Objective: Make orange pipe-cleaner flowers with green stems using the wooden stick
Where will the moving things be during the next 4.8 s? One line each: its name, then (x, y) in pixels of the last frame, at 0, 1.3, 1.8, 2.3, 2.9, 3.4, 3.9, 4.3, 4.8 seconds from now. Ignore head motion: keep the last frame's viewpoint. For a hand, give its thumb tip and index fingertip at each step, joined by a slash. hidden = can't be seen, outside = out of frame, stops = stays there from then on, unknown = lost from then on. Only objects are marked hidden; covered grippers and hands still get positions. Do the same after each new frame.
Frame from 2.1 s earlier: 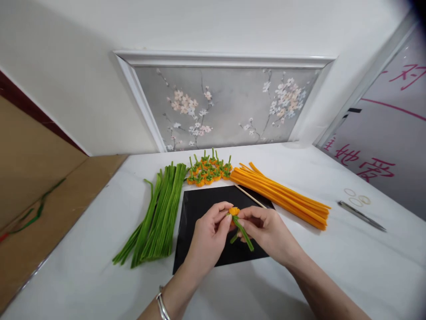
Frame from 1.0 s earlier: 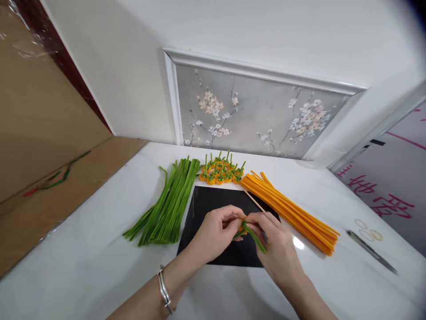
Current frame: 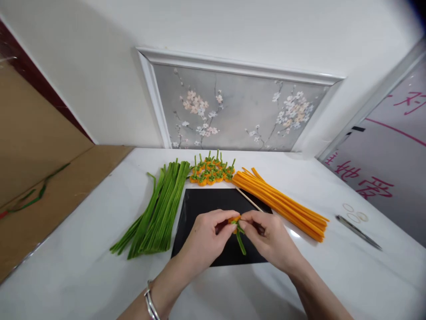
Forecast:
left hand: (236, 224)/(244, 218) (242, 226)/(237, 225) (241, 224)/(241, 214) (238, 224)/(242, 221) (233, 223)/(240, 217) (235, 223)/(240, 219) (240, 222)/(237, 217) (242, 225)/(241, 219) (238, 219)/(243, 215)
right hand: (243, 222)/(240, 231) (250, 224)/(239, 230) (252, 214)/(244, 218) (244, 219)/(244, 228) (242, 218)/(243, 231) (243, 219)/(241, 227) (248, 213)/(247, 222) (246, 217)/(239, 224) (241, 223)/(246, 221)

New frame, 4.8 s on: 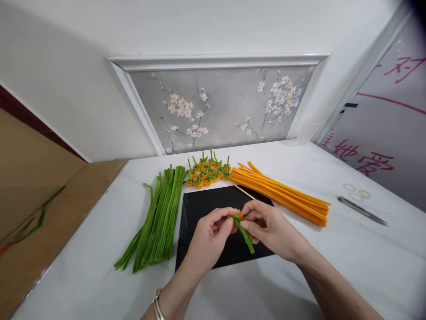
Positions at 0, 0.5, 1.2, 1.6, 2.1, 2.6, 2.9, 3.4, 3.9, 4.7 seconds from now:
left hand: (235, 219)/(241, 214) (236, 218)/(232, 221) (235, 219)/(233, 222) (234, 219)/(233, 223) (239, 220)/(236, 226) (236, 224)/(234, 229) (238, 223)/(231, 228) (227, 221)/(236, 228) (235, 227)/(237, 233) (236, 220)/(231, 227)
right hand: (239, 223)/(243, 220) (238, 224)/(241, 221) (241, 227)/(239, 218) (238, 221)/(243, 218) (249, 217)/(239, 224) (246, 220)/(238, 224) (247, 222)/(237, 231) (241, 217)/(244, 229) (242, 230)/(259, 249) (244, 219)/(243, 227)

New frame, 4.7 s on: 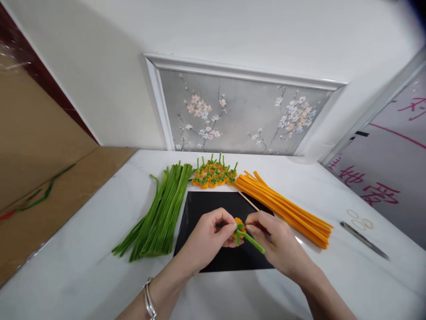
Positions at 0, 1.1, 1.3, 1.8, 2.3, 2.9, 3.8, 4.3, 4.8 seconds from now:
orange pipe-cleaner flower with green stem: (240, 231) (238, 221) (238, 222) (242, 220) (239, 223) (241, 222) (237, 220) (240, 229) (237, 227)
left hand: (242, 223)/(235, 230) (234, 209)/(232, 221) (238, 216)/(232, 224) (238, 221)/(241, 220) (235, 220)/(237, 224) (236, 223)/(239, 225) (235, 217)/(234, 221) (240, 226)/(240, 232) (236, 222)/(236, 227)
right hand: (250, 225)/(247, 232) (245, 227)/(245, 229) (242, 230)/(241, 226) (247, 227)/(243, 224) (247, 226)/(239, 228) (248, 223)/(243, 226) (245, 221)/(243, 222) (242, 227)/(244, 236) (245, 228)/(240, 229)

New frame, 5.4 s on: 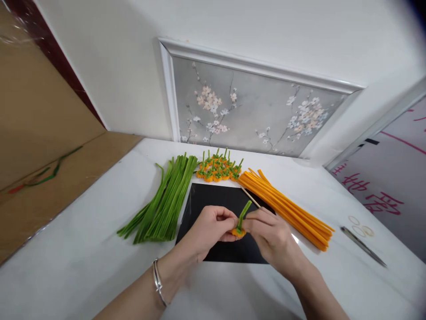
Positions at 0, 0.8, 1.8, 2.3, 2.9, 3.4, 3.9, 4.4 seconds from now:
orange pipe-cleaner flower with green stem: (239, 228) (246, 216) (241, 210) (252, 214) (249, 213) (249, 217) (246, 216) (245, 215)
left hand: (241, 222)/(238, 224) (238, 220)/(247, 222) (238, 207)/(238, 210) (244, 215)/(248, 216) (241, 217)/(248, 220) (241, 222)/(250, 223) (241, 219)/(246, 223) (241, 214)/(241, 217)
right hand: (251, 224)/(240, 232) (246, 216)/(244, 228) (259, 213)/(251, 216) (263, 214)/(256, 220) (262, 217)/(249, 219) (264, 222)/(252, 221) (255, 225)/(242, 222) (258, 214)/(250, 215)

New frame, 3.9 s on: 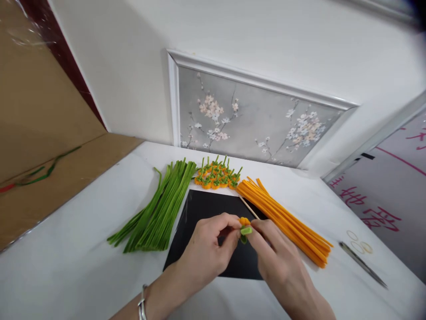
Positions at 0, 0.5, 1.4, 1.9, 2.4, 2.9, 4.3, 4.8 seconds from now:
left hand: (239, 231)/(245, 235) (240, 225)/(240, 229) (240, 224)/(241, 229) (239, 225)/(238, 230) (253, 239)/(247, 208) (246, 236)/(248, 232) (244, 226)/(242, 229) (244, 222)/(247, 226)
right hand: (254, 239)/(240, 234) (258, 226)/(249, 227) (251, 226)/(251, 234) (256, 234)/(242, 236) (262, 233)/(255, 233) (255, 228)/(252, 231) (251, 229)/(252, 239) (249, 230)/(251, 240)

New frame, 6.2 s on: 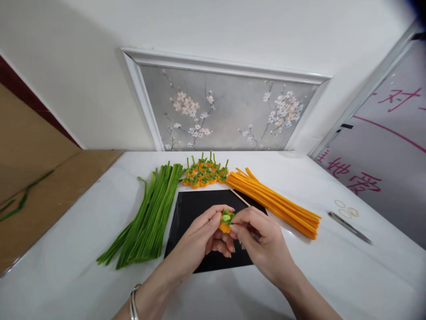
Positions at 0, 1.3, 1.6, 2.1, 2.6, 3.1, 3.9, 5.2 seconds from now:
orange pipe-cleaner flower with green stem: (226, 222) (230, 213) (240, 210) (236, 216) (224, 217) (223, 217) (225, 216) (226, 223)
left hand: (225, 213)/(235, 211) (224, 221)/(221, 197) (229, 221)/(227, 212) (234, 226)/(232, 213) (226, 219)/(225, 215) (223, 222)/(223, 214) (224, 221)/(223, 222) (226, 223)/(222, 215)
right hand: (235, 225)/(231, 230) (228, 220)/(228, 229) (232, 217)/(230, 223) (241, 217)/(230, 219) (238, 213)/(232, 206) (227, 220)/(228, 215) (227, 220)/(229, 214) (228, 222)/(224, 226)

